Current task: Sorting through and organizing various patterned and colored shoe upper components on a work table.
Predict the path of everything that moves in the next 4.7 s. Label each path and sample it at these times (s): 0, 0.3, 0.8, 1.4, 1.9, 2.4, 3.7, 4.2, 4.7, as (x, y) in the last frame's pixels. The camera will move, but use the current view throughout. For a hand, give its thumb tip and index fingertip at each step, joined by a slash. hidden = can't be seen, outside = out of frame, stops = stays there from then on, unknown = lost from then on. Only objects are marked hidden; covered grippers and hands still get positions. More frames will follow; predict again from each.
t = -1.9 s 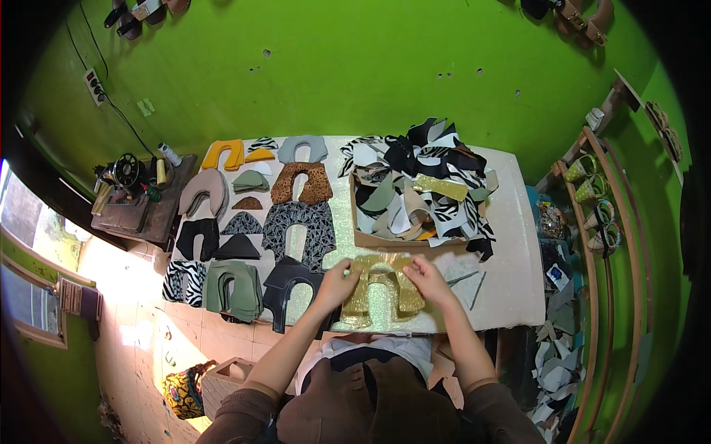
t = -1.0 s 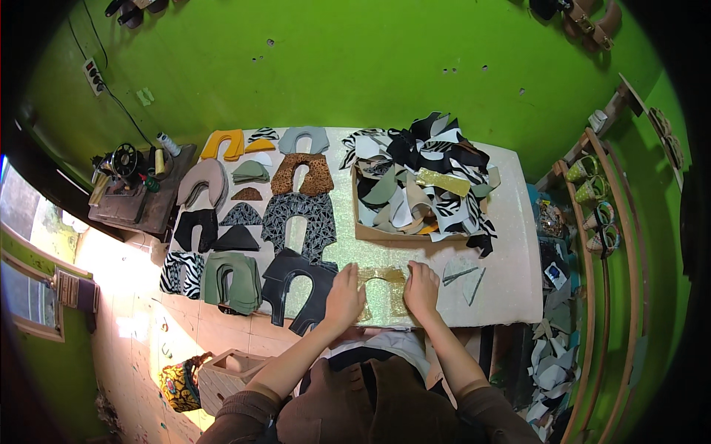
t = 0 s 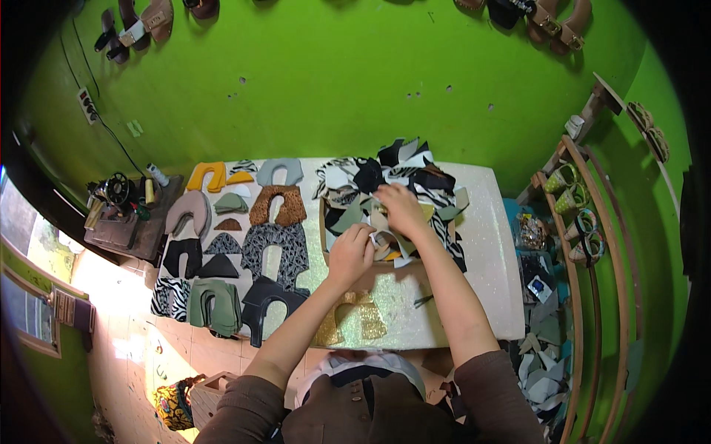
gold glitter shoe upper: (424, 211) (415, 218) (391, 236) (356, 306) (348, 309) (357, 308) stops
grey U-shaped shoe upper: hidden hidden hidden hidden hidden (391, 241) (361, 215) (332, 205) (335, 205)
white-backed patterned shoe upper: hidden hidden hidden hidden hidden hidden hidden (390, 220) (402, 165)
left hand: (368, 242)/(371, 232) (360, 225)/(362, 218) (389, 222)/(382, 199) (345, 297)/(342, 294) (332, 303)/(328, 296) (368, 264)/(368, 257) (332, 209)/(343, 205) (315, 208)/(310, 186) (325, 203)/(319, 182)
right hand: (388, 206)/(382, 197) (397, 204)/(394, 201) (402, 212)/(397, 204) (374, 299)/(369, 292) (367, 295)/(364, 291) (397, 249)/(401, 236) (386, 198)/(384, 200) (398, 221)/(391, 213) (410, 172)/(405, 160)

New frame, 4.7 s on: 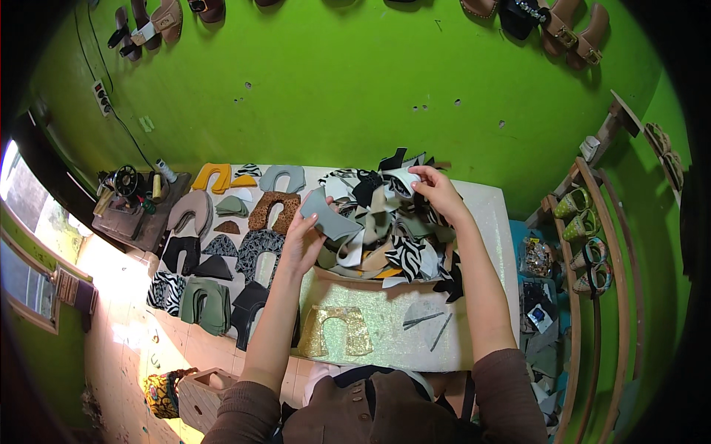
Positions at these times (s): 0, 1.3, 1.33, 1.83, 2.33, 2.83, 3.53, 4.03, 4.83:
grey U-shaped shoe upper: (328, 218) (306, 237) (307, 234) (300, 234) (344, 240) (344, 237) (346, 262) (290, 251) (281, 180)
grey U-shaped shoe upper: hidden hidden hidden (381, 229) (340, 268) (346, 243) (346, 262) (290, 252) (282, 181)
white-backed patterned shoe upper: (402, 181) (390, 223) stops
left hand: (316, 215)/(315, 193) (297, 232)/(298, 216) (297, 230)/(299, 215) (286, 226)/(291, 214) (315, 219)/(350, 221) (346, 226)/(350, 220) (326, 247)/(332, 247) (265, 257)/(273, 245) (256, 180)/(269, 176)
right hand: (411, 189)/(407, 176) (358, 256)/(354, 254) (356, 257)/(352, 255) (377, 211)/(371, 210) (377, 226)/(367, 226) (416, 217)/(410, 212) (369, 267)/(361, 259) (318, 246)/(309, 234) (300, 187)/(301, 178)

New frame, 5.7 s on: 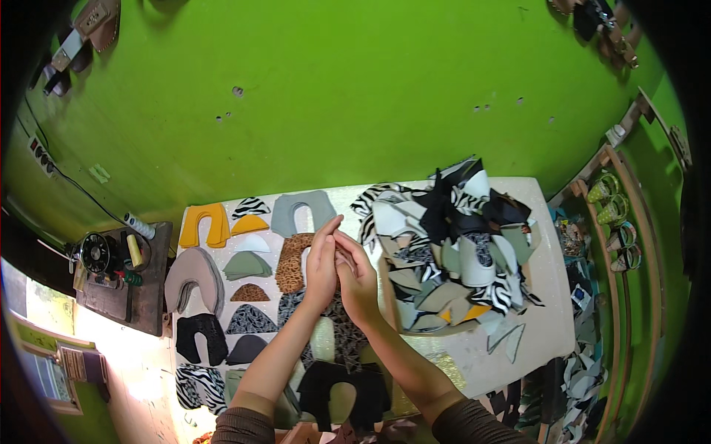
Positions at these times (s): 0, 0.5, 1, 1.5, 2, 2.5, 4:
black shoe upper: (437, 213) (437, 213) (429, 216) (425, 202) (443, 250) (474, 259) (443, 342)
white shoe upper: hidden hidden hidden (398, 221) (398, 224) (389, 278) (426, 292)
left hand: (329, 236)/(337, 219) (412, 224)/(417, 217) (435, 265)/(433, 255) (424, 260)/(421, 251) (420, 257)/(406, 244) (399, 295)/(363, 273) (433, 343)/(436, 335)
right hand: (342, 259)/(339, 234) (453, 240)/(449, 227) (430, 240)/(437, 232) (424, 232)/(431, 222) (463, 265)/(464, 262) (486, 270)/(482, 266) (455, 353)/(450, 336)

